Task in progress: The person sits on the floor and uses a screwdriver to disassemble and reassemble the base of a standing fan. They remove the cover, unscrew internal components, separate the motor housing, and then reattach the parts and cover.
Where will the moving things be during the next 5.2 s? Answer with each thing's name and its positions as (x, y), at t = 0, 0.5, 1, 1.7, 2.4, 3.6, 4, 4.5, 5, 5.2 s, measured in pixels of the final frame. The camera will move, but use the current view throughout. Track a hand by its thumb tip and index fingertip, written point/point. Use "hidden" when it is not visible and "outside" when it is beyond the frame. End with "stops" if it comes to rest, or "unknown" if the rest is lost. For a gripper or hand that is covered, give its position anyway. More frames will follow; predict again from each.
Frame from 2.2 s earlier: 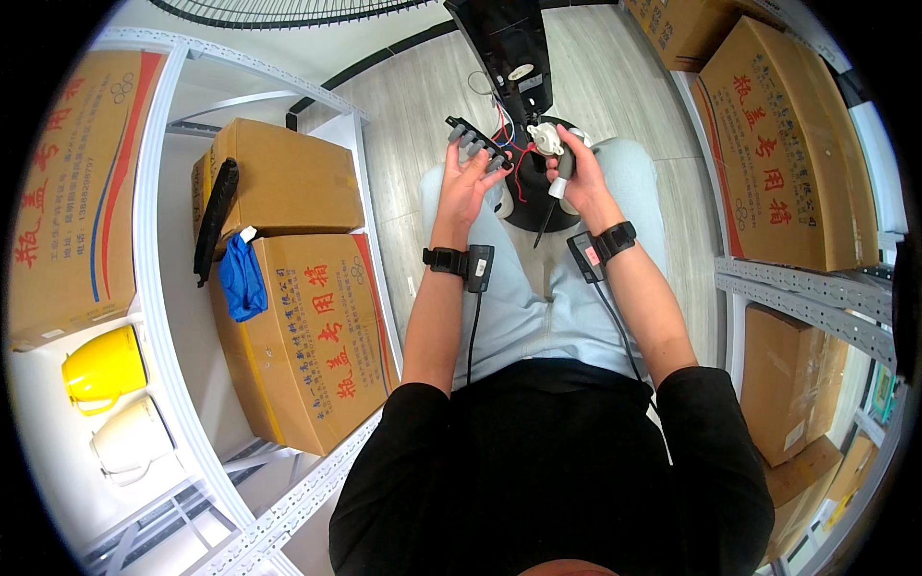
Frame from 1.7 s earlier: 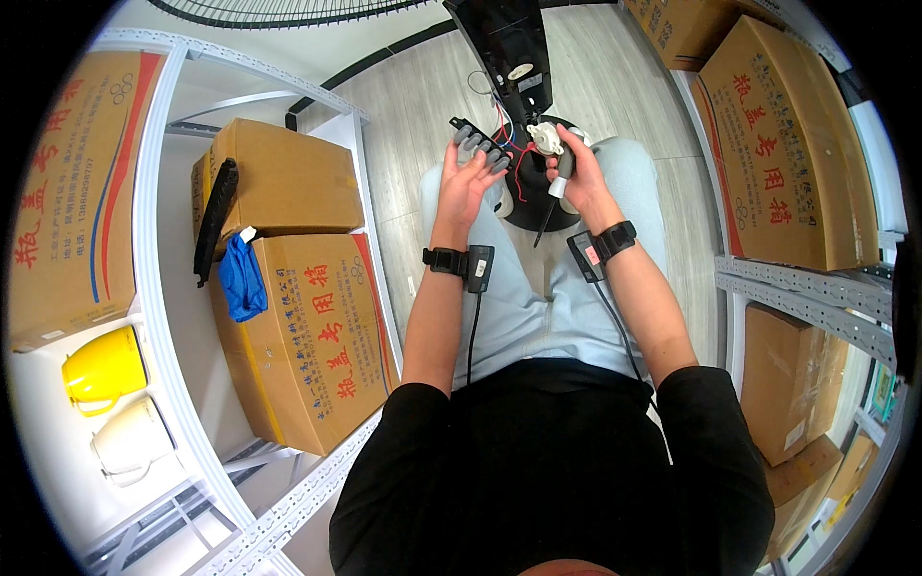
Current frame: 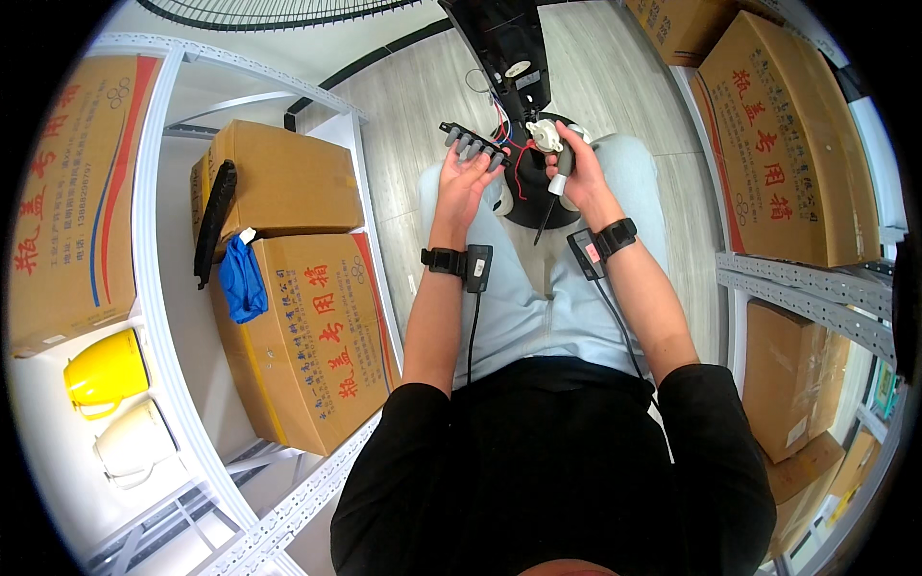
black push-button switch with gray buttons: (474, 145) (470, 146) (473, 145) (466, 142) (464, 139) (459, 145) stops
left hand: (484, 155)/(471, 134) (481, 154)/(469, 133) (490, 162)/(468, 130) (458, 154)/(472, 136) (455, 151)/(463, 129) (440, 151)/(460, 136) stops

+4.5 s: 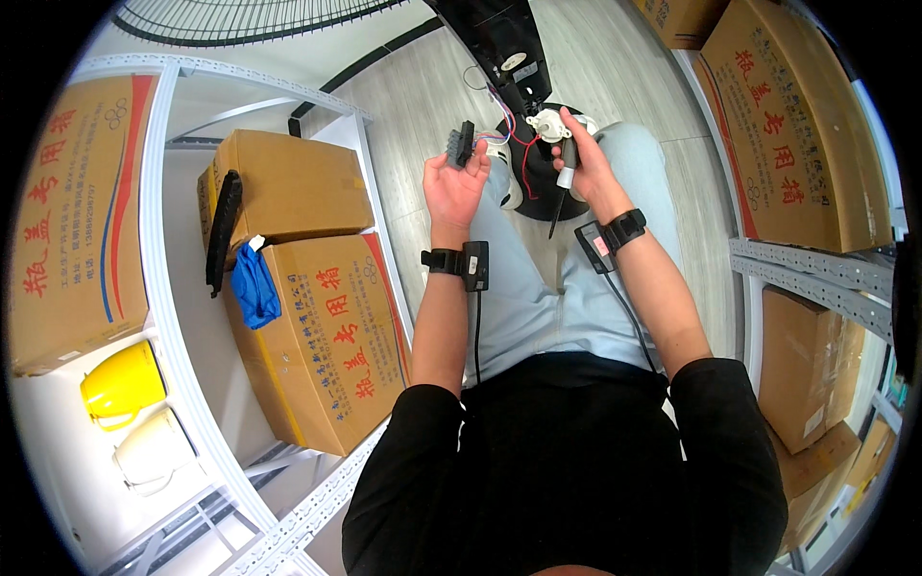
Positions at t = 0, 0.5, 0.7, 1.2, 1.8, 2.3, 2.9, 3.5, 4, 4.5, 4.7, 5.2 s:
black push-button switch with gray buttons: (460, 145) (461, 149) (462, 149) (461, 149) (479, 143) (478, 142) (480, 141) (484, 139) (495, 152) (497, 161) stops
white fan timer with red wires: (549, 125) (539, 131) (537, 134) (531, 140) hidden hidden (508, 139) stops
gray-handled screwdriver: (566, 176) (566, 178) (567, 179) (568, 184) (560, 185) (551, 190) (549, 191) (551, 188) stops
left hand: (439, 156)/(463, 134) (441, 155)/(458, 138) (441, 154)/(458, 138) (443, 154)/(456, 136) (496, 155)/(448, 123) (501, 153)/(449, 120) (491, 149)/(447, 125) (503, 155)/(464, 124) (512, 167)/(489, 132) (513, 171)/(499, 142) (512, 172)/(502, 147) (510, 172)/(503, 150)
right hand: (562, 111)/(554, 124) (552, 119)/(551, 134) (548, 125)/(550, 138) (540, 142)/(541, 149) (524, 153)/(528, 157) (511, 168)/(513, 171) (513, 169)/(515, 174) (514, 168)/(513, 166) (518, 159)/(512, 148) (520, 156)/(513, 146) stops

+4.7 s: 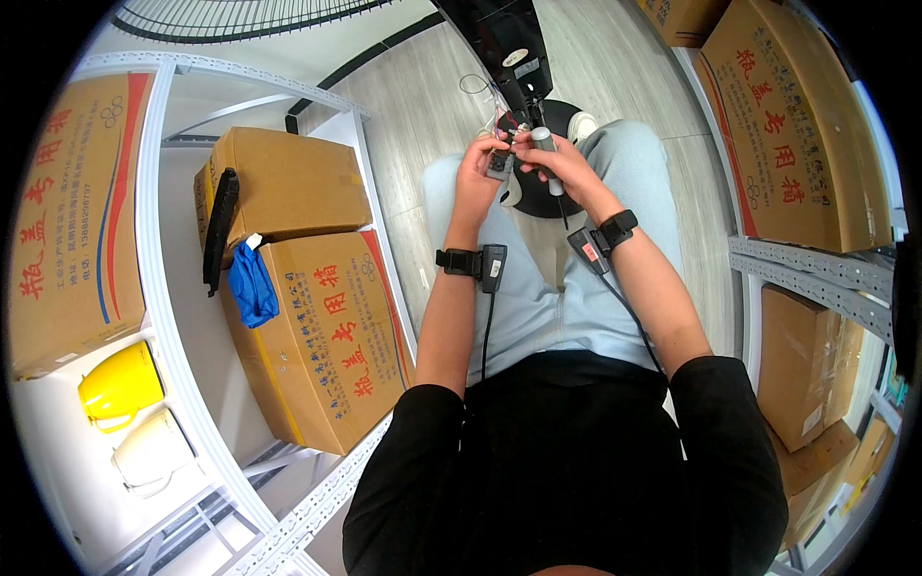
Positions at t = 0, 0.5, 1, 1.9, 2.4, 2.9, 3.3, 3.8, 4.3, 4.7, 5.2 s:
black push-button switch with gray buttons: (498, 161) (499, 165) (462, 150) (448, 142) (435, 137) (430, 140) (431, 141) (434, 143) (431, 142) (423, 142) (419, 144)
gray-handled screwdriver: (553, 181) (554, 179) (551, 149) (552, 135) (530, 141) (515, 158) (521, 149) (527, 146) (528, 148) (518, 165) (515, 170)
left hand: (513, 170)/(503, 144) (511, 170)/(504, 148) (464, 166)/(453, 129) (433, 134)/(443, 127) (423, 127)/(428, 122) (421, 130)/(419, 126) (417, 132)/(423, 128) (419, 133)/(426, 129) (423, 132)/(413, 124) (416, 135)/(404, 127) (410, 135)/(399, 129)
right hand: (521, 151)/(515, 143) (522, 146)/(517, 138) (562, 106)/(547, 114) (591, 119)/(573, 118) (557, 143)/(551, 130) (533, 179)/(530, 159) (542, 158)/(538, 143) (553, 145)/(546, 129) (559, 152)/(552, 136) (545, 172)/(531, 157) (541, 177)/(524, 164)

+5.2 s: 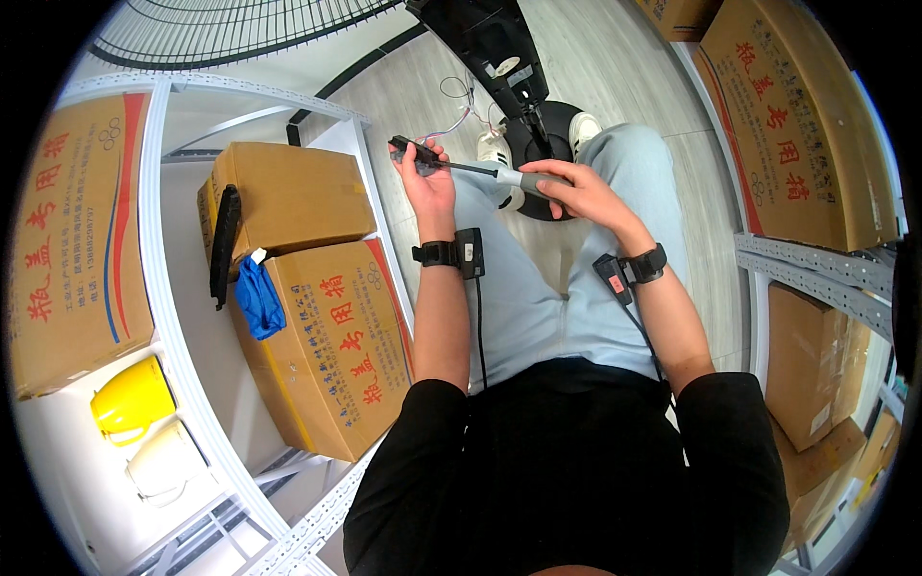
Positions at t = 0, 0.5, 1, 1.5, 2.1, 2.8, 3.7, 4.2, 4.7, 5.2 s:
black push-button switch with gray buttons: (416, 154) (416, 153) (418, 152) (429, 149) (437, 152) (442, 147) (451, 147) (485, 150) (493, 151) (497, 148)
gray-handled screwdriver: (513, 179) (514, 176) (512, 176) (534, 158) (524, 155) (526, 151) (567, 140) (546, 148) stops
left hand: (407, 146)/(396, 140) (412, 143)/(394, 138) (416, 141)/(394, 137) (418, 139)/(417, 135) (399, 146)/(439, 126) (405, 143)/(440, 123) (413, 145)/(444, 128) (452, 142)/(469, 126) (467, 146)/(474, 123) (478, 147)/(480, 120)
right hand: (539, 185)/(522, 172) (540, 183)/(521, 171) (536, 185)/(518, 166) (564, 161)/(541, 153) (558, 159)/(533, 148) (560, 158)/(536, 146) (547, 168)/(546, 160) (522, 167)/(520, 149) (515, 177)/(515, 145) (517, 175)/(519, 148)

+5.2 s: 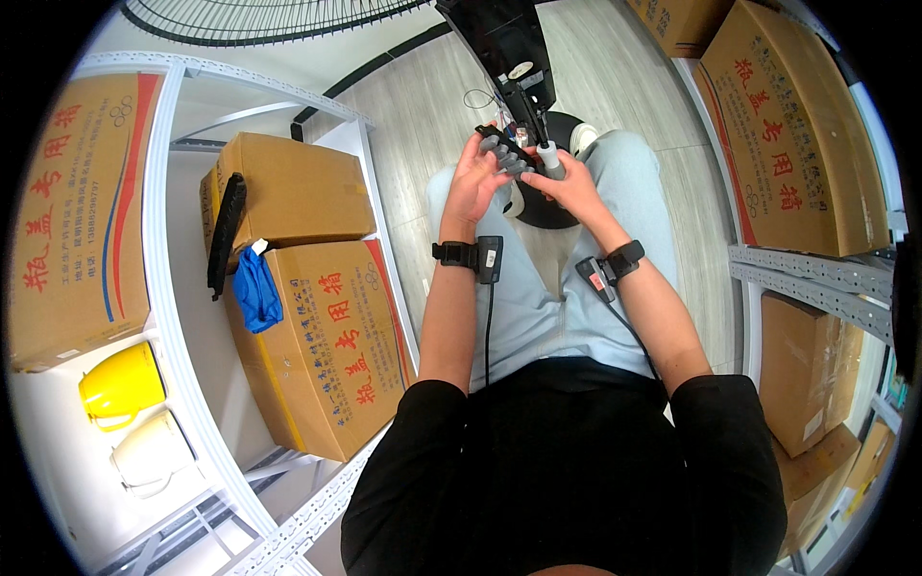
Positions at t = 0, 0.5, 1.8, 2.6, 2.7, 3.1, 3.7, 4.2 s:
left hand: (488, 149)/(490, 124) (498, 154)/(491, 123) (506, 160)/(490, 130) (504, 158)/(491, 132) (506, 158)/(491, 132) (510, 156)/(490, 130) (493, 161)/(484, 133) (493, 160)/(482, 135)
right hand: (524, 178)/(527, 153) (525, 176)/(528, 154) (525, 178)/(526, 156) (523, 174)/(528, 160) (525, 174)/(528, 160) (531, 172)/(533, 156) (525, 156)/(522, 154) (516, 174)/(518, 158)

